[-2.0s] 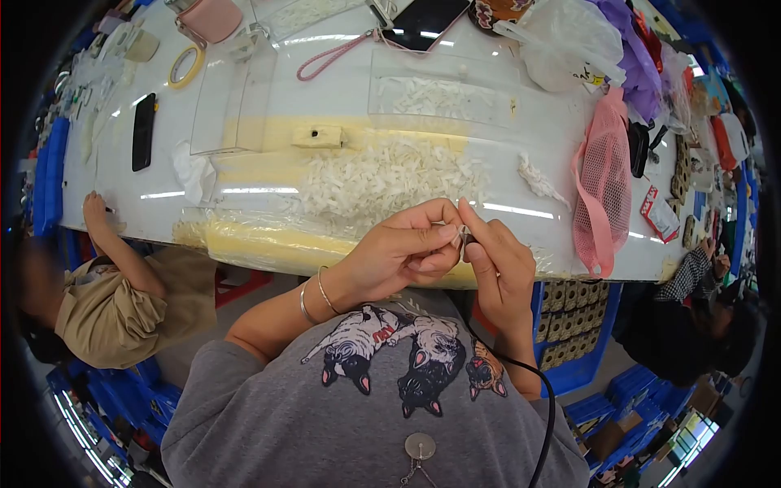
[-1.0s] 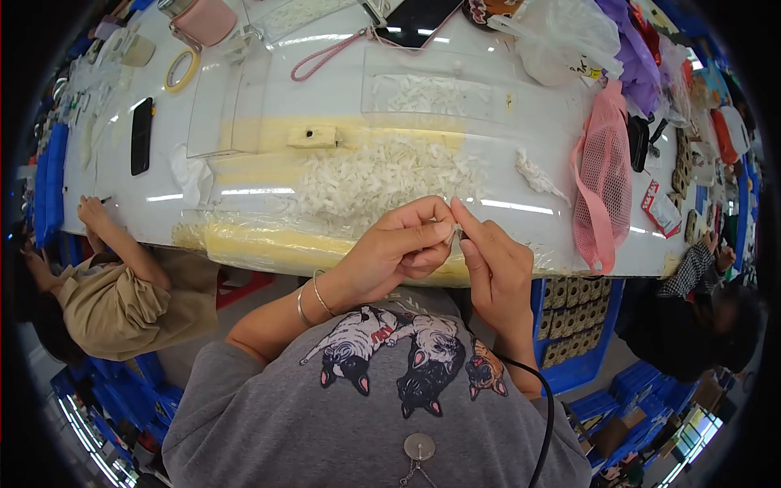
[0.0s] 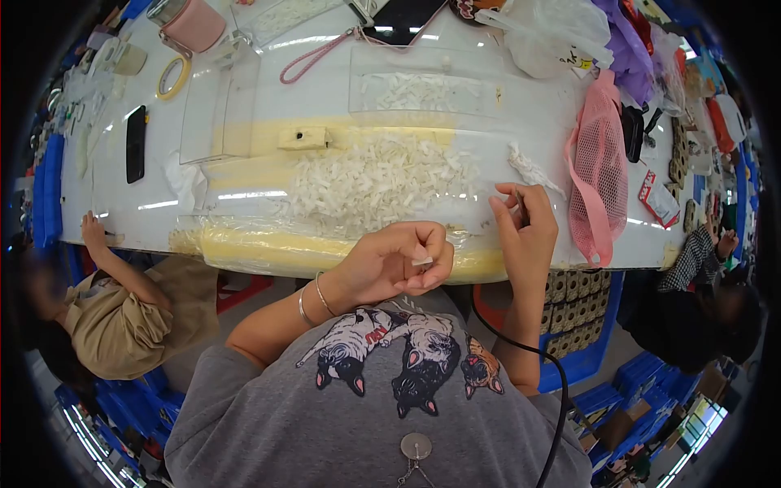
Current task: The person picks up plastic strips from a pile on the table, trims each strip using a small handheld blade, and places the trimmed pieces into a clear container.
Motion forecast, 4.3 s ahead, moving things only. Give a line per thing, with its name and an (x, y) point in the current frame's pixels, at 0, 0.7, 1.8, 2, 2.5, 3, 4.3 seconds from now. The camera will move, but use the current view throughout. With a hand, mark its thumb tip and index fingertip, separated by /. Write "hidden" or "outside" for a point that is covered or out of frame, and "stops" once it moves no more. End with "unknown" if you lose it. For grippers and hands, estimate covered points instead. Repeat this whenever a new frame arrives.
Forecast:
small dark metal blade: (516, 207) (498, 201) (449, 232) (450, 230) (449, 234) (471, 237) (499, 196)
left hand: (428, 246)/(420, 260) (444, 203)/(440, 220) (429, 214)/(426, 235) (430, 215)/(427, 236) (427, 216)/(426, 237) (432, 231)/(425, 249) (444, 206)/(437, 225)
right hand: (497, 201)/(504, 192) (476, 194)/(484, 187) (449, 238)/(443, 193) (451, 236)/(446, 193) (446, 237)/(442, 192) (441, 236)/(439, 219) (478, 194)/(487, 192)

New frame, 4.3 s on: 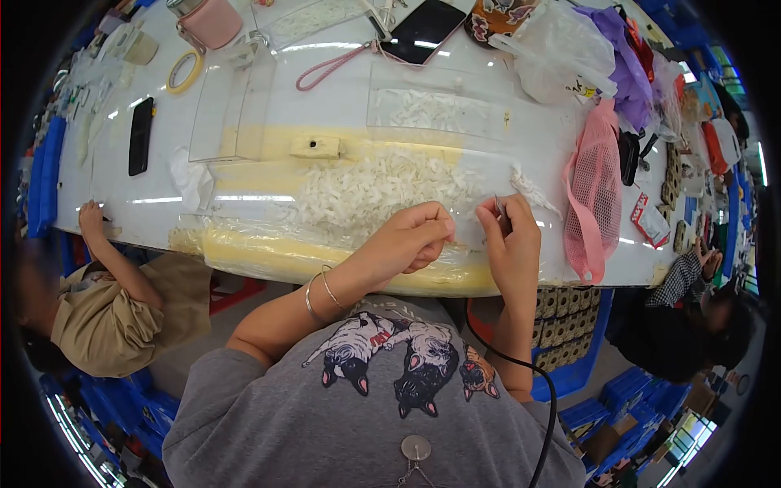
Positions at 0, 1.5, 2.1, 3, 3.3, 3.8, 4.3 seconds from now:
small dark metal blade: (502, 215) (454, 246) (454, 249) (453, 246) (462, 233) (484, 229) (500, 227)
translucent white plastic strip: (454, 242) (444, 241) (446, 243) (446, 239) (444, 237) (447, 262) hidden
left hand: (452, 223)/(445, 240) (437, 233)/(431, 249) (438, 236)/(430, 252) (435, 236)/(433, 253) (439, 238)/(436, 254) (441, 255)/(433, 270) (432, 254)/(437, 268)
right hand: (482, 212)/(491, 211) (453, 251)/(449, 212) (455, 255)/(449, 217) (454, 253)/(449, 215) (461, 241)/(464, 205) (488, 228)/(490, 223) (483, 226)/(492, 217)

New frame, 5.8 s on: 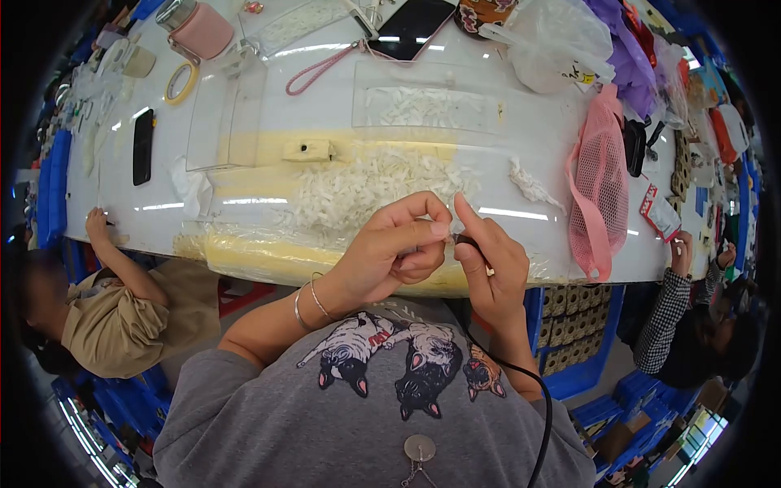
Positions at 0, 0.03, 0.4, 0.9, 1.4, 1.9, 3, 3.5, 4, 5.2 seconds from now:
small dark metal blade: (465, 240) (465, 240) (492, 239) (497, 240) (458, 249) (451, 247) (448, 247) (478, 244) (472, 257) (494, 257)
translucent white plastic strip: (455, 228) (455, 228) (454, 234) (451, 256) (447, 239) (442, 239) (441, 239) (438, 240) (436, 261) hidden
left hand: (439, 221)/(442, 231) (439, 222)/(442, 231) (445, 234)/(443, 239) (440, 244)/(441, 264) (433, 235)/(428, 245) (431, 234)/(426, 245) (430, 236)/(427, 245) (429, 238)/(425, 249) (425, 260)/(419, 270) (441, 254)/(443, 264)
right hand: (454, 243)/(460, 197) (453, 243)/(460, 197) (462, 241)/(467, 209) (462, 254)/(459, 245) (452, 252)/(456, 209) (447, 254)/(446, 210) (444, 252)/(444, 209) (455, 242)/(454, 214) (446, 249)/(441, 242) (452, 251)/(450, 242)

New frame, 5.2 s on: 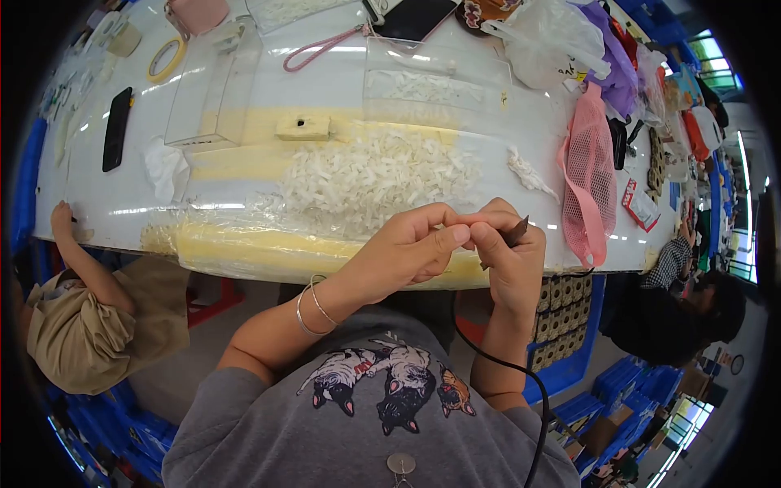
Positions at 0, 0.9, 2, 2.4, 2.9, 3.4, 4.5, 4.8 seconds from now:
small dark metal blade: (515, 233) (467, 233) (440, 236) (438, 239) (477, 235) (488, 216) (444, 241) (443, 242)
left hand: (463, 230)/(461, 243) (427, 233)/(425, 252) (417, 224)/(417, 247) (414, 224)/(413, 247) (424, 238)/(415, 256) (410, 234)/(394, 244) (425, 227)/(420, 246) (422, 230)/(416, 248)
right hand: (471, 229)/(467, 219) (455, 241)/(443, 200) (436, 243)/(433, 201) (434, 241)/(431, 200) (450, 227)/(450, 218) (468, 215)/(477, 210) (440, 247)/(441, 202) (439, 247)/(436, 202)

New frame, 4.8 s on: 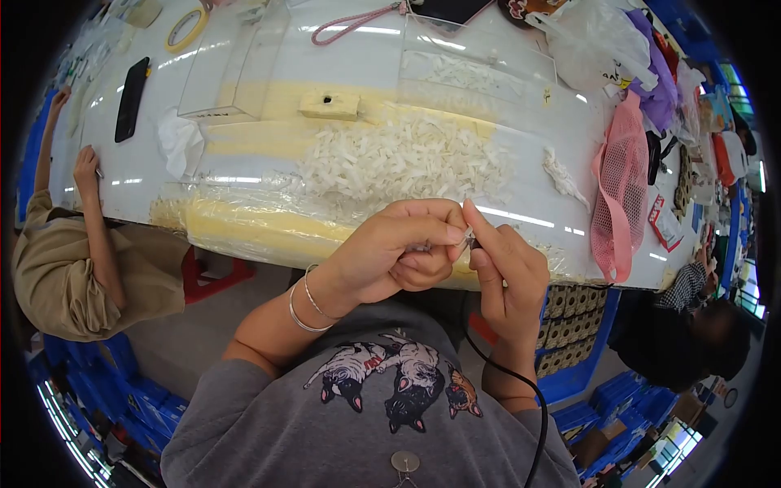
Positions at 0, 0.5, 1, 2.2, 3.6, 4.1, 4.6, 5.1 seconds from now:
small dark metal blade: (475, 244) (475, 247) (474, 243) (513, 243) (541, 199) (519, 226) (480, 237) (482, 239)
translucent white plastic strip: (467, 238) (467, 237) (465, 234) (477, 254) hidden hidden hidden hidden
left hand: (455, 230)/(446, 249) (454, 228)/(447, 250) (453, 225)/(446, 248) (469, 240)/(458, 264) (504, 156)/(504, 155) (484, 227)/(472, 240) (464, 220)/(459, 238) (462, 227)/(459, 246)
right hand: (469, 248)/(473, 200) (467, 251)/(469, 202) (466, 248)/(469, 200) (479, 233)/(475, 224) (524, 195)/(531, 196) (488, 216)/(496, 216) (477, 241)/(480, 197) (474, 247)/(479, 198)

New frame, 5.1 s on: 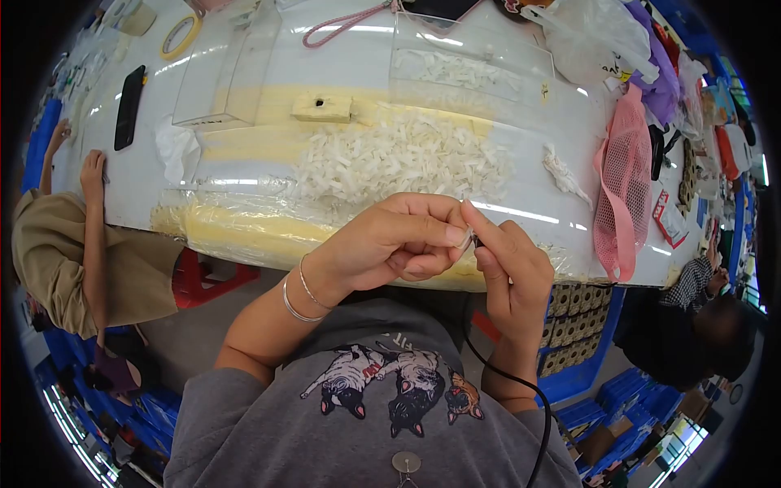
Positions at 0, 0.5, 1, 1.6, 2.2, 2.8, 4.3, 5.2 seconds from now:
small dark metal blade: (477, 242) (476, 247) (472, 241) (489, 224) (542, 213) (530, 228) (483, 242) (481, 244)
left hand: (456, 230)/(453, 250) (457, 229)/(454, 248) (452, 227)/(449, 244) (459, 231)/(454, 245) (459, 246)/(446, 250) (486, 232)/(477, 240) (464, 233)/(455, 249) (461, 233)/(456, 252)
right hand: (470, 250)/(473, 200) (470, 252)/(473, 203) (465, 249)/(469, 200) (479, 233)/(482, 201) (519, 202)/(523, 195) (501, 216)/(510, 218) (476, 252)/(480, 204) (477, 246)/(477, 205)

